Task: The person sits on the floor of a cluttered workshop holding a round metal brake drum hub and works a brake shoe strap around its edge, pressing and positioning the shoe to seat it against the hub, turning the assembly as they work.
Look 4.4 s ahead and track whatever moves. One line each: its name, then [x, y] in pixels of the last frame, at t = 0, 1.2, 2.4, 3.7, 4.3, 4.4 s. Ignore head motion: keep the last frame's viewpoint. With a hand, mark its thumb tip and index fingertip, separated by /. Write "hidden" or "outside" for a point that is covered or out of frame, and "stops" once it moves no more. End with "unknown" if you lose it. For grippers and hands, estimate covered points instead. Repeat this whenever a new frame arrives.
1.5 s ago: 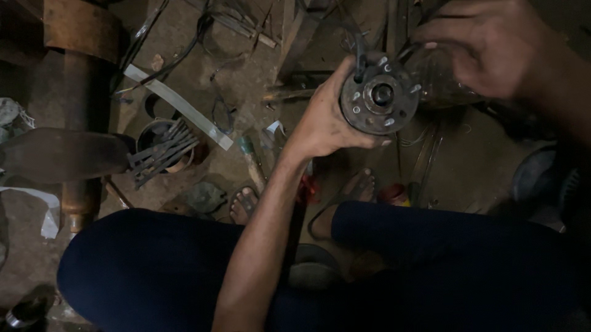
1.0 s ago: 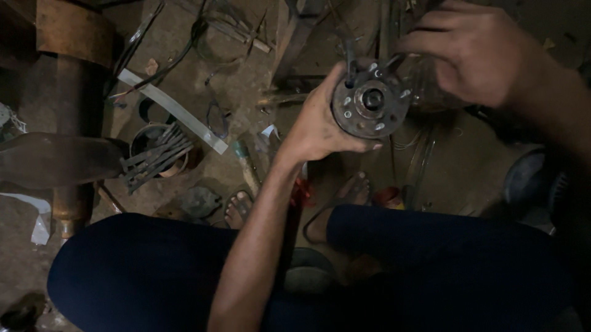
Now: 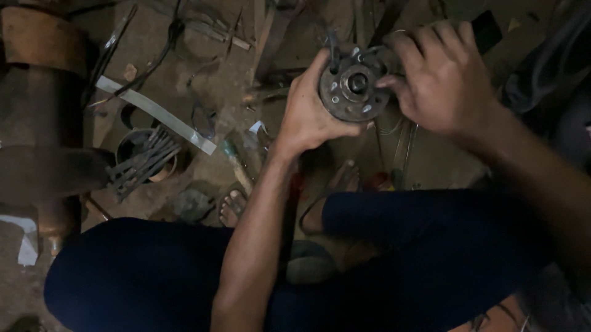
thin dark metal wrench: [383, 51] [389, 39] [380, 43] [382, 66] [388, 40] [384, 40]
left hand: [370, 127]/[353, 54] [362, 135]/[338, 52] [361, 134]/[339, 55] [368, 125]/[348, 58] [364, 130]/[343, 53] [363, 131]/[342, 54]
right hand: [384, 80]/[397, 40] [407, 38]/[391, 31] [403, 40]/[382, 33] [384, 78]/[396, 61] [403, 42]/[393, 32] [406, 41]/[393, 30]

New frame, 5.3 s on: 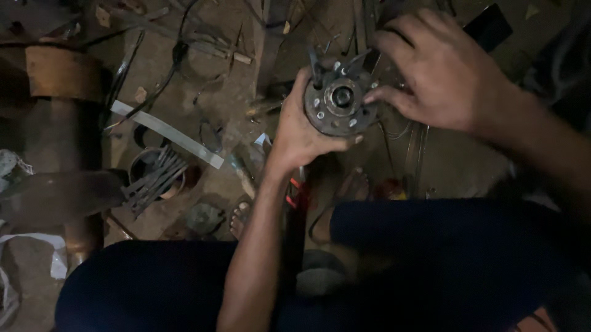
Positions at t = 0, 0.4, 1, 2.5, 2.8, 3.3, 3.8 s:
thin dark metal wrench: [365, 55] [368, 55] [380, 47] [359, 59] [367, 60] [380, 77] [375, 54]
right hand: [373, 100]/[381, 37] [377, 90]/[383, 44] [384, 57]/[381, 41] [373, 107]/[373, 40] [378, 92]/[384, 49] [384, 86]/[386, 70] [395, 52]/[383, 47]

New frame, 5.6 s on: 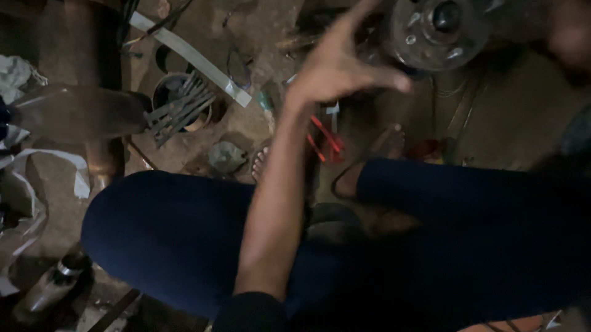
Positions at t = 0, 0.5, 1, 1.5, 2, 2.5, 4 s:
left hand: [410, 75]/outside [278, 111]/[270, 108] [293, 98]/[290, 99] [281, 98]/[273, 91] [284, 104]/[282, 100] [267, 72]/[259, 78] outside

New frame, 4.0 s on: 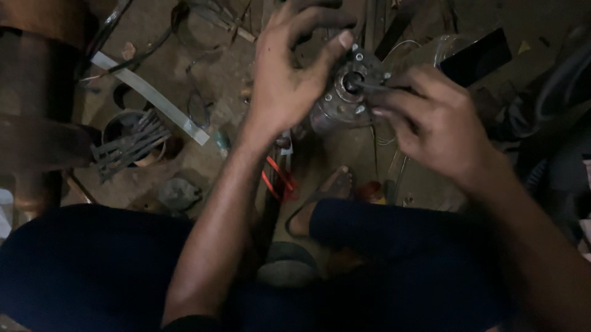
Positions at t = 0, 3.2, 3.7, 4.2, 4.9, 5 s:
left hand: [344, 39]/[341, 21] [404, 87]/[407, 52] unknown
right hand: [384, 111]/[378, 98] [460, 74]/[424, 95] [423, 77]/[401, 96] [405, 121]/[399, 98] [432, 135]/[424, 104] [425, 131]/[417, 100]

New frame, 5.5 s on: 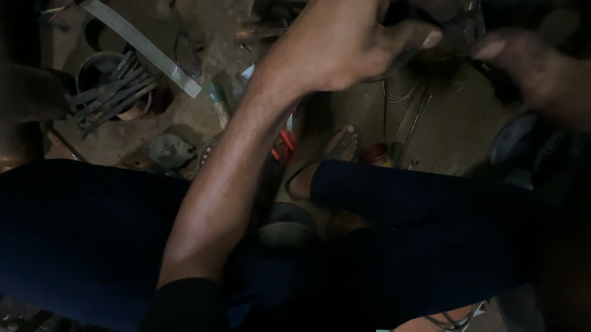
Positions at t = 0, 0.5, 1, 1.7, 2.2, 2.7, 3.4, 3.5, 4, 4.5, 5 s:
round metal hub with studs: hidden hidden hidden hidden [383, 2] [402, 19] [405, 15] [404, 16] [397, 21] [394, 23] [395, 16]
thin dark metal wrench: hidden hidden hidden hidden hidden hidden [456, 20] [449, 26] [442, 37] [455, 46] [458, 42]
left hand: [425, 35]/[417, 13] [434, 25]/outside [425, 32]/[429, 1] [443, 31]/outside [405, 62]/outside [397, 83]/outside [404, 78]/outside [403, 82]/outside [395, 86]/outside [395, 86]/outside [412, 72]/outside
right hand: [450, 74]/[448, 40] [452, 50]/[451, 15] [441, 47]/[455, 9] [507, 47]/outside outside [468, 18]/[485, 42] outside [497, 6]/[465, 24] [496, 46]/[467, 45] [480, 10]/outside [440, 43]/[456, 30]

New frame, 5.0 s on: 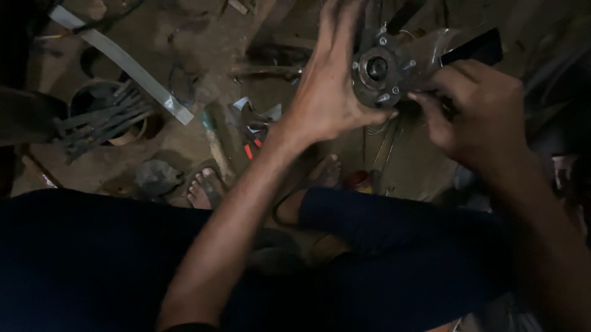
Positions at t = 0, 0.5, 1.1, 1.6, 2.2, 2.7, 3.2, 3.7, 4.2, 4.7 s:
thin dark metal wrench: [427, 93] [420, 84] [421, 94] [411, 104] [431, 92] [425, 92] [426, 92] [426, 90] [414, 105] [417, 110]
left hand: [391, 114]/outside [389, 117]/[353, 26] [394, 113]/[356, 35] [397, 106]/[360, 30] [397, 110]/[357, 30] [392, 113]/[354, 29] [392, 116]/[354, 32] [393, 117]/[353, 34] [392, 115]/[354, 32] [397, 111]/[359, 31]
right hand: [413, 93]/[425, 84] [412, 93]/[421, 73] [418, 94]/[428, 104] [428, 89]/[408, 103] [438, 93]/[430, 88] [437, 94]/[430, 92] [431, 94]/[431, 89] [432, 90]/[429, 94] [420, 94]/[410, 110] [444, 88]/[424, 91]

